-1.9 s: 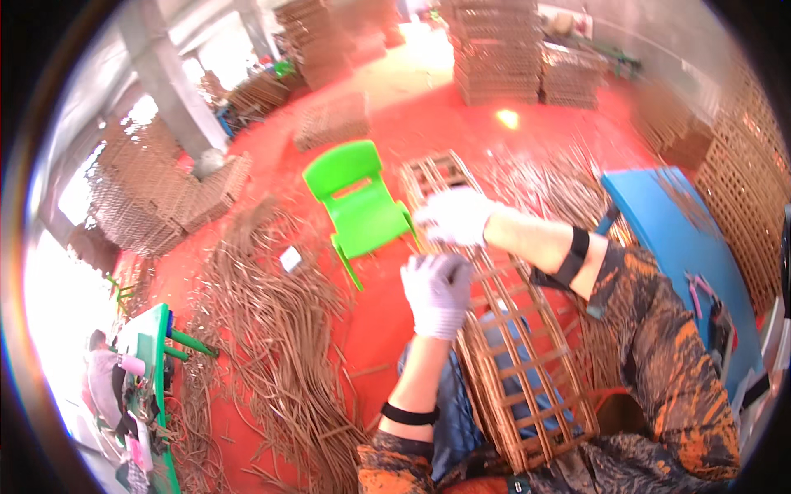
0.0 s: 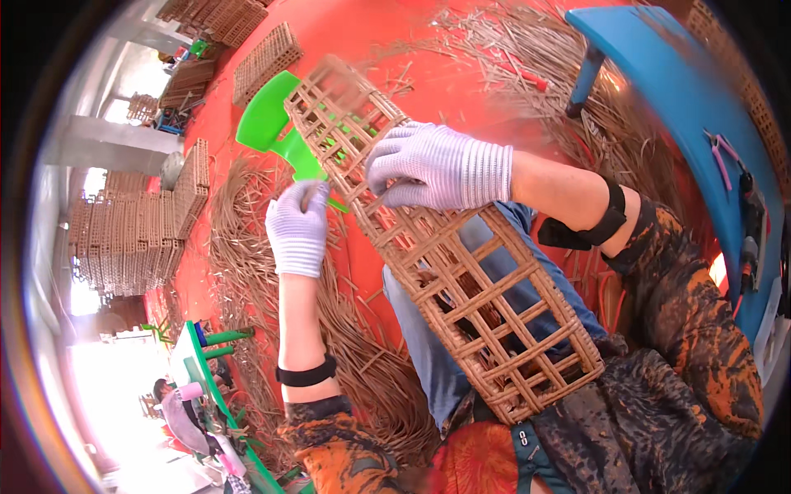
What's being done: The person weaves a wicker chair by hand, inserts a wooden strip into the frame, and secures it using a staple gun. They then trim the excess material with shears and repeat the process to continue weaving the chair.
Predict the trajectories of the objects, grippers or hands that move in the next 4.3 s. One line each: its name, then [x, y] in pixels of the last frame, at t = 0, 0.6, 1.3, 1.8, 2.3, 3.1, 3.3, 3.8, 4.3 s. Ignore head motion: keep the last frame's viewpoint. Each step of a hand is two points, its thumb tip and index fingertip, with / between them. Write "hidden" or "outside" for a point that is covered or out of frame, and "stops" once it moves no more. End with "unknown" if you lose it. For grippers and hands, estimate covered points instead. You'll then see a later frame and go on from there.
woven wicker lattice frame: [433, 253] [432, 256] [434, 230] [450, 212] [432, 238] [419, 232] [416, 232] [410, 228] [416, 218]
thin brown wicker strip: [334, 185] [319, 191] [311, 203] [345, 173] [333, 221] [339, 206] [336, 209] [333, 210] [338, 214]
left hand: [311, 179]/[312, 179] [303, 193]/[306, 206] [327, 183]/[335, 197] [331, 174]/[336, 193] [313, 217]/[322, 238] [322, 206]/[330, 225] [316, 205]/[319, 223] [311, 207]/[314, 228] [347, 200]/[358, 204]
right hand: [389, 202]/[387, 188] [385, 208]/[377, 195] [441, 166]/[440, 124] [583, 226]/[571, 196] [603, 223]/[594, 193] [368, 166]/[360, 136] [373, 163]/[368, 136] [376, 156]/[372, 135] [377, 160]/[375, 128]

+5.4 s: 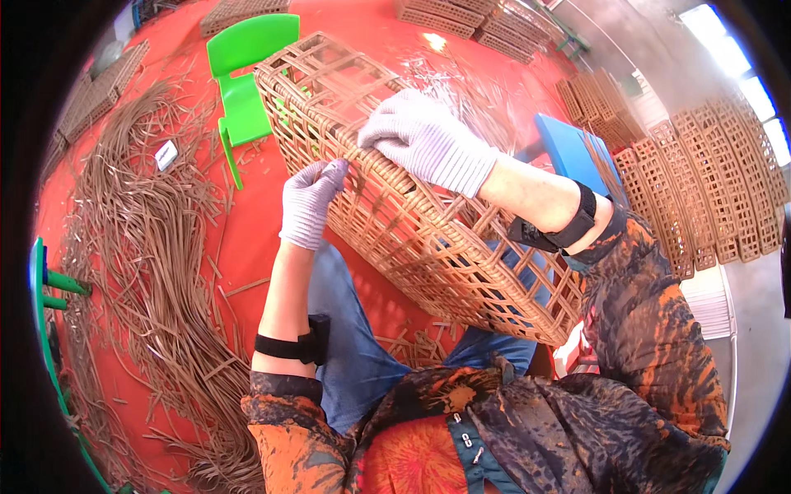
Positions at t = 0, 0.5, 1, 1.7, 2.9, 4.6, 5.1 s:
woven wicker lattice frame: [414, 204] [421, 205] [415, 197] [423, 202] [325, 212] [312, 161] [312, 159]
gray and red pneumatic staple gun: hidden hidden hidden hidden [629, 276] [278, 27] [293, 22]
thin brown wicker strip: [349, 163] [363, 148] [358, 153] [355, 161] hidden [278, 130] [276, 129]
left hand: [342, 162]/[346, 178] [361, 152]/[349, 166] [347, 153]/[338, 169] [344, 157]/[342, 170] [228, 150]/[240, 143] [270, 128]/[281, 137] [268, 126]/[278, 137]
right hand: [383, 144]/[371, 141] [384, 143]/[373, 142] [378, 123]/[373, 116] [396, 150]/[383, 142] [620, 281]/[631, 282] [319, 41]/[306, 30] [341, 33]/[324, 24]

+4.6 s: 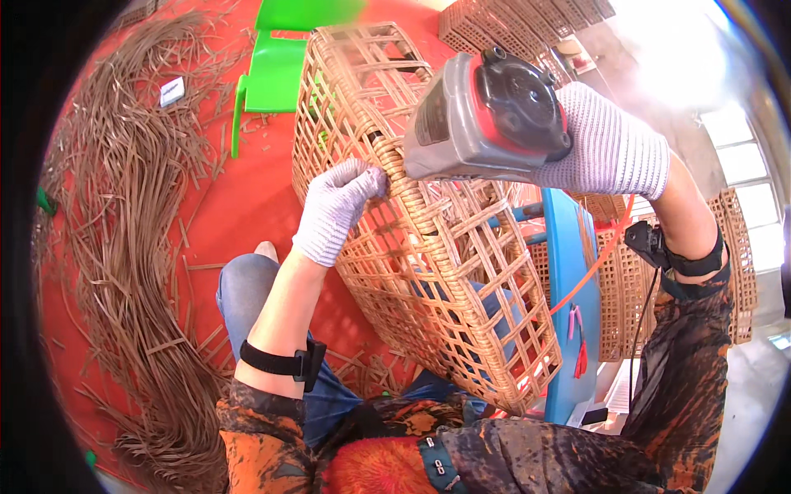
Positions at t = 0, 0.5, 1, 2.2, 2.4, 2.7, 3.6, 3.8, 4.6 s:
woven wicker lattice frame: [414, 228] [417, 228] [416, 229] [403, 221] [354, 233] [320, 222] [352, 214] [389, 204] [412, 206]
gray and red pneumatic staple gun: [494, 121] [496, 113] [495, 103] [664, 314] [621, 334] [607, 363] [622, 388] stops
pink-handled shears: [575, 321] [575, 321] [575, 321] [575, 321] [575, 321] [575, 321] [573, 318] [602, 298] [470, 163]
thin brown wicker strip: [383, 177] [383, 177] [382, 178] hidden hidden hidden hidden hidden [422, 133]
left hand: [376, 172]/[384, 186] [377, 170]/[381, 185] [378, 169]/[381, 183] [359, 165]/[361, 169] [314, 159]/[321, 161] [283, 144]/[298, 143] [307, 155]/[315, 162] [357, 146]/[361, 157] [416, 120]/[412, 139]
right hand: [524, 170]/[509, 139] [525, 154]/[509, 125] [528, 143]/[501, 104] [610, 298]/[609, 293] [587, 332]/[589, 330] [579, 363]/[579, 363] [573, 314]/[575, 309] [601, 296]/[601, 276] [475, 184]/[493, 157]

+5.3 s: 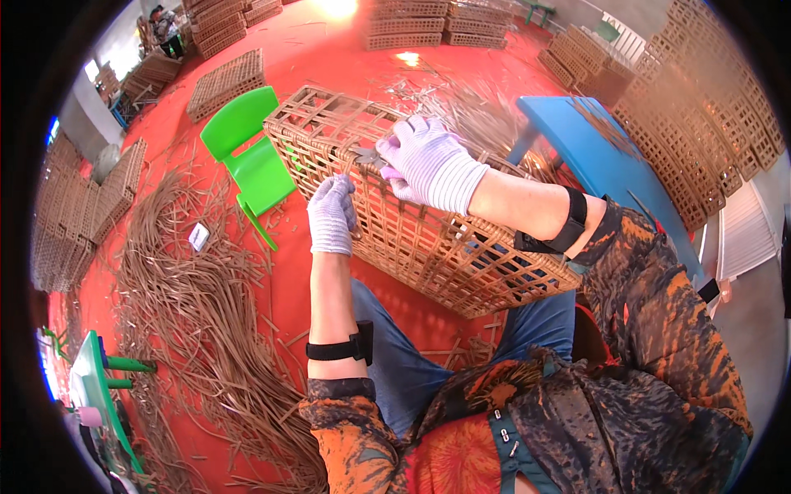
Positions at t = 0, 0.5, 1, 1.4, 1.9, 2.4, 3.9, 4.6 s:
woven wicker lattice frame: [414, 210] [411, 210] [399, 203] [399, 203] [399, 203] [399, 203] [343, 237] [348, 244]
pink-handled shears: [377, 163] [376, 165] [370, 170] [362, 173] [454, 142] [633, 197] [654, 220] [654, 220]
thin brown wicker strip: [349, 172] [341, 173] [345, 188] [339, 210] [358, 247] hidden hidden hidden
left hand: [340, 175]/[345, 188] [333, 179]/[340, 189] [341, 196]/[349, 208] [332, 219]/[343, 231] [356, 257]/[366, 261] [263, 389]/[262, 391] [314, 232]/[291, 215] [300, 181]/[279, 197]
right hand: [393, 171]/[394, 149] [390, 175]/[391, 154] [382, 184]/[387, 161] [374, 191]/[381, 172] [466, 165]/[453, 138] [628, 199]/[632, 195] [476, 299]/[456, 288] [478, 303]/[460, 289]

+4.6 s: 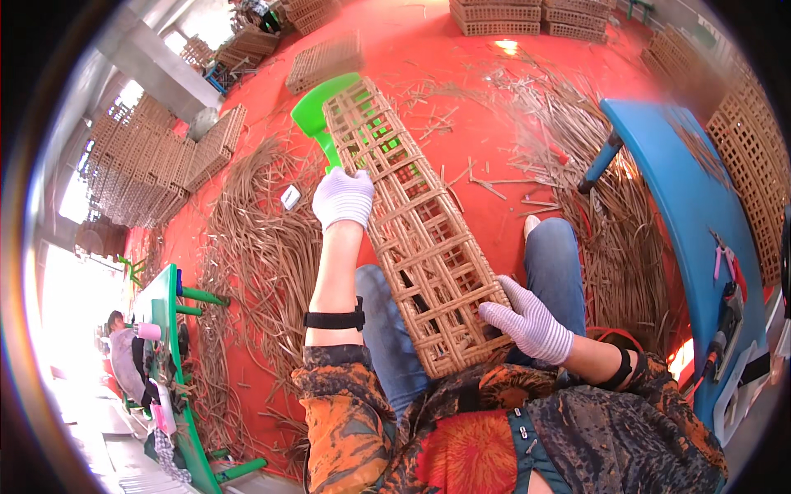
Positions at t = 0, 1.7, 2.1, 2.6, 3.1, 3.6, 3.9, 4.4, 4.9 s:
woven wicker lattice frame: [412, 228] [429, 205] [431, 191] [415, 196] [416, 197] [422, 193] [425, 194] [422, 188] [429, 185]
left hand: [359, 171]/[343, 182] [360, 225]/[335, 190] [366, 220]/[347, 190] [456, 186]/[454, 162] [462, 190]/[461, 169] [463, 193]/[459, 168] [466, 196]/[461, 172] [406, 204]/[401, 175] [383, 211]/[377, 188]
right hand: [484, 306]/[478, 289] [538, 127]/[553, 131] [542, 171]/[543, 152] [522, 177]/[524, 155] [495, 183]/[496, 163] [543, 174]/[545, 153] [543, 176]/[547, 160] [502, 190]/[503, 171] [409, 193]/[404, 173]

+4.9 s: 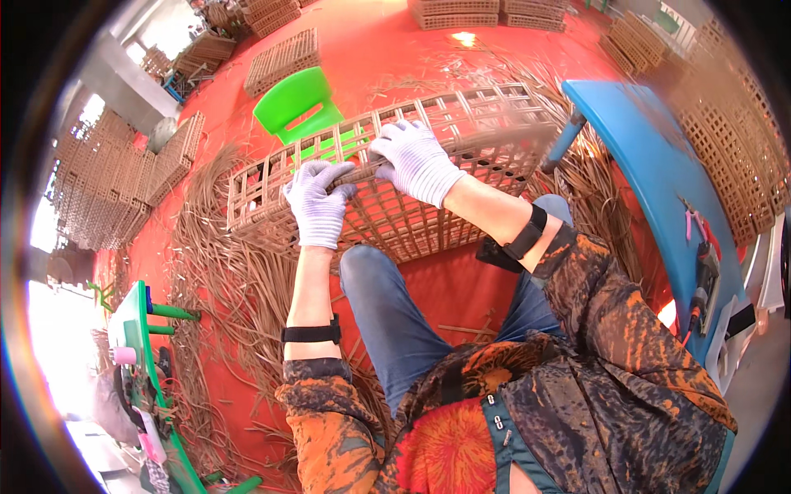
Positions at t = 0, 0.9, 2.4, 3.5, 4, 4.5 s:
woven wicker lattice frame: [395, 173] [381, 177] [395, 185] [403, 176] [397, 171] [415, 171]
left hand: [355, 193]/[349, 170] [320, 205]/[305, 176] [297, 233]/[283, 214] [313, 166]/[305, 151] [339, 144]/[332, 138] [336, 142]/[335, 138]
right hand: [381, 173]/[376, 154] [400, 170]/[393, 147] [354, 197]/[339, 183] [417, 111]/[416, 102] [397, 119]/[395, 114] [400, 114]/[398, 114]

